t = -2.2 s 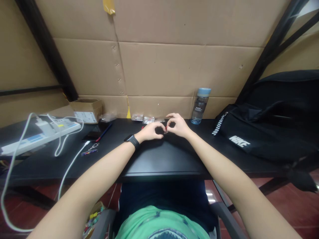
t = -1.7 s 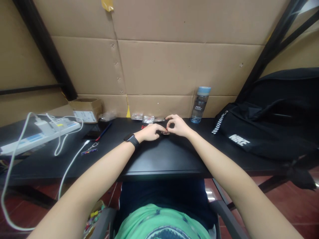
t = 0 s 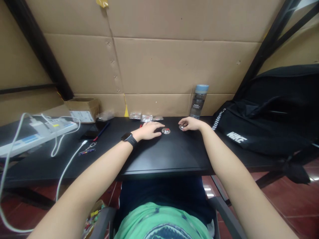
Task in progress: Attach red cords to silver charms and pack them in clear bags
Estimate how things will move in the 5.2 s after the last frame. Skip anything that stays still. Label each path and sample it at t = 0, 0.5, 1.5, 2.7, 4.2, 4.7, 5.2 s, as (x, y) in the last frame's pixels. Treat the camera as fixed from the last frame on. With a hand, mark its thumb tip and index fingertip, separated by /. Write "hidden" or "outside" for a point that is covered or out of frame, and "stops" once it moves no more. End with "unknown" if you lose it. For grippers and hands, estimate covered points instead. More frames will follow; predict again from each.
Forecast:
round silver charm: (182, 127) (182, 127) (182, 127) (182, 127) (166, 120) stops
short red cord: hidden (147, 128) (147, 128) (153, 133) (163, 120) stops
left hand: (160, 133)/(165, 127) (145, 125)/(151, 122) (146, 130)/(148, 129) (152, 132)/(155, 132) (163, 121)/(163, 119) stops
right hand: (183, 131)/(178, 125) (183, 131)/(179, 125) (185, 132)/(182, 127) (184, 131)/(180, 126) (169, 124)/(167, 115) stops

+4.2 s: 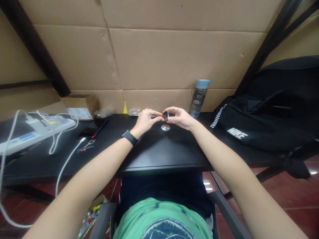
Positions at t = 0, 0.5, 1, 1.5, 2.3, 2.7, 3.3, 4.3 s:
right hand: (169, 120)/(166, 111) (168, 121)/(165, 112) (168, 122)/(166, 111) (167, 124)/(165, 113) (162, 125)/(162, 113) (162, 125)/(161, 114) (165, 119)/(164, 118) (165, 119)/(166, 119)

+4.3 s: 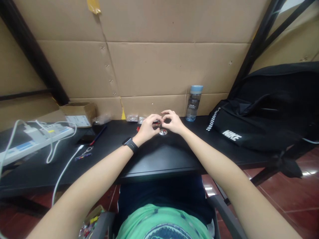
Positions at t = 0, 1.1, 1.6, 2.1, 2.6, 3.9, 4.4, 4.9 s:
round silver charm: (159, 123) (164, 128) (171, 129) (171, 131) stops
short red cord: (160, 123) (165, 126) (173, 126) (173, 127) (172, 129) stops
small clear plastic bag: hidden hidden hidden hidden hidden hidden (104, 118) (106, 110)
left hand: (160, 128)/(163, 123) (157, 133)/(170, 130) (153, 128)/(159, 124) (164, 134)/(167, 134) (159, 134)/(162, 135) unknown
right hand: (162, 124)/(163, 123) (166, 125)/(167, 126) (173, 126)/(174, 126) (174, 131)/(170, 129) (173, 132)/(171, 132) (171, 133)/(170, 131) stops

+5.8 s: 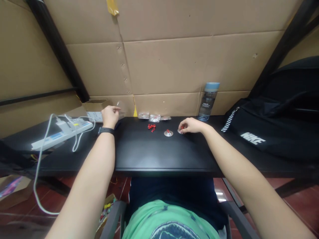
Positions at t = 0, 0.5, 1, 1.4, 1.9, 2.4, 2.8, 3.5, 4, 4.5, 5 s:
round silver charm: (168, 133) (168, 133) (168, 133) (168, 133) (169, 134) (169, 134) (170, 126) (167, 116) (167, 118) (169, 117) (177, 114)
round silver charm: (180, 131) (180, 131) (180, 131) (181, 132) (182, 131) (181, 131) (175, 125) (169, 116) (168, 118) (170, 117) (178, 114)
short red cord: (182, 128) (182, 128) (182, 128) (182, 128) (182, 127) (182, 128) (177, 123) (171, 116) (171, 118) (173, 117) (182, 114)
small clear plastic bag: (120, 112) (124, 107) (129, 102) (133, 97) (168, 134) (170, 144) (170, 144) (170, 144) (170, 144) (170, 144) (174, 144)
small clear plastic bag: (121, 116) hidden hidden hidden (130, 121) stops
left hand: (118, 111)/(120, 109) (133, 121)/(134, 116) (136, 120)/(130, 101) (136, 108)/(136, 97) (172, 136)/(176, 129) (168, 133)/(170, 133) (167, 124)/(167, 126) (165, 117)/(165, 117) (165, 116)/(164, 118) (168, 120)/(167, 119) (170, 148)/(173, 146)
right hand: (181, 133)/(180, 131) (181, 134)/(180, 131) (181, 134)/(180, 131) (182, 133)/(180, 131) (183, 130)/(179, 130) (184, 131)/(182, 130) (178, 123)/(178, 124) (170, 116)/(171, 115) (169, 121)/(166, 112) (170, 124)/(168, 112) (176, 120)/(176, 110)

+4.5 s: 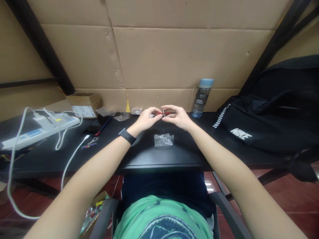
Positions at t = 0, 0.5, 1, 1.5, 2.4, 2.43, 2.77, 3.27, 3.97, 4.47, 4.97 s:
round silver charm: (163, 113) (172, 110) (168, 120) (171, 124) (173, 129) (173, 129) (171, 129) (169, 131) (167, 129) (164, 129) (161, 127)
round silver charm: (164, 113) (173, 110) (169, 120) (171, 123) (173, 128) (173, 128) (171, 129) (169, 130) (167, 128) (165, 128) (161, 126)
short red cord: (167, 113) (176, 110) (172, 119) (173, 121) (175, 125) (174, 125) (173, 125) (170, 127) (168, 126) hidden hidden
small clear plastic bag: (164, 140) (168, 140) (163, 130) (167, 130) (167, 131) (167, 131) (166, 131) (166, 131) (165, 130) (163, 129) (162, 128)
left hand: (162, 116)/(161, 115) (164, 144)/(167, 143) (165, 141)/(163, 133) (166, 140)/(169, 134) (166, 135)/(167, 129) (166, 135)/(166, 129) (166, 135)/(164, 129) (166, 135)/(164, 130) (165, 134)/(165, 129) (165, 134)/(165, 127) (163, 133)/(163, 122)
right hand: (164, 120)/(162, 107) (171, 115)/(170, 105) (169, 127)/(165, 117) (173, 130)/(167, 121) (175, 134)/(172, 129) (175, 134)/(172, 129) (172, 135)/(168, 129) (174, 135)/(168, 128) (172, 131)/(168, 126) (169, 132)/(169, 125) (164, 129)/(167, 123)

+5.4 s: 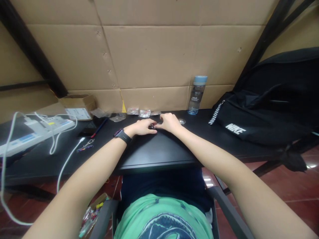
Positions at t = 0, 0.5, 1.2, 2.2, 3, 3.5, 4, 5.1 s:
left hand: (157, 132)/(157, 125) (150, 127)/(156, 124) (152, 127)/(152, 127) (150, 122)/(150, 113) (150, 122)/(153, 123) (149, 124)/(153, 126) (153, 127)/(155, 122) (147, 120)/(151, 121)
right hand: (155, 127)/(161, 121) (171, 122)/(165, 119) (161, 130)/(160, 130) unknown

